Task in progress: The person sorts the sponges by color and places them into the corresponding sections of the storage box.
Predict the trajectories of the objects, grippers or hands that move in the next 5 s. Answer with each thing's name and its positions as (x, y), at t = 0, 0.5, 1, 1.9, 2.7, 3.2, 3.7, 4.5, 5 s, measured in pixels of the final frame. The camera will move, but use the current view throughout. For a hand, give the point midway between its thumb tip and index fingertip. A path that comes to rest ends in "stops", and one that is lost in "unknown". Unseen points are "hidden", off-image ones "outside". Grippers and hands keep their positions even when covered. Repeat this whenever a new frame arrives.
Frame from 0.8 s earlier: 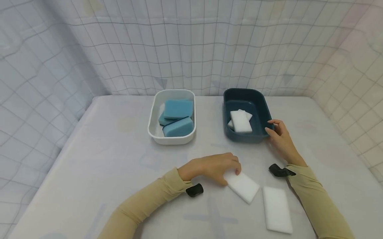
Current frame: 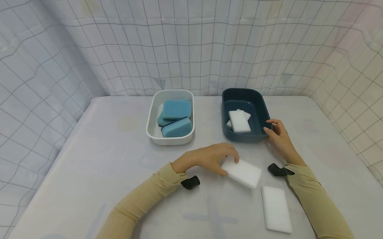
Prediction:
white sponge: (242, 172) (241, 142) (240, 128) (244, 118) (247, 107) (245, 108) (243, 107) (240, 108) (240, 108)
left hand: (226, 168) (225, 143) (225, 130) (230, 122) (234, 111) (231, 109) (230, 108) (225, 109) (226, 111)

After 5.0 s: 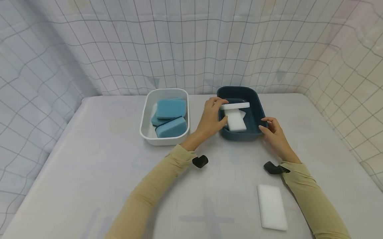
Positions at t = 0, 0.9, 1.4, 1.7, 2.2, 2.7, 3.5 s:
white sponge: (272, 207) (272, 207) (273, 209) (273, 209) (273, 209) (273, 198) (241, 124)
left hand: (221, 110) (261, 206) (261, 218) (262, 215) (261, 214) (259, 203) (232, 129)

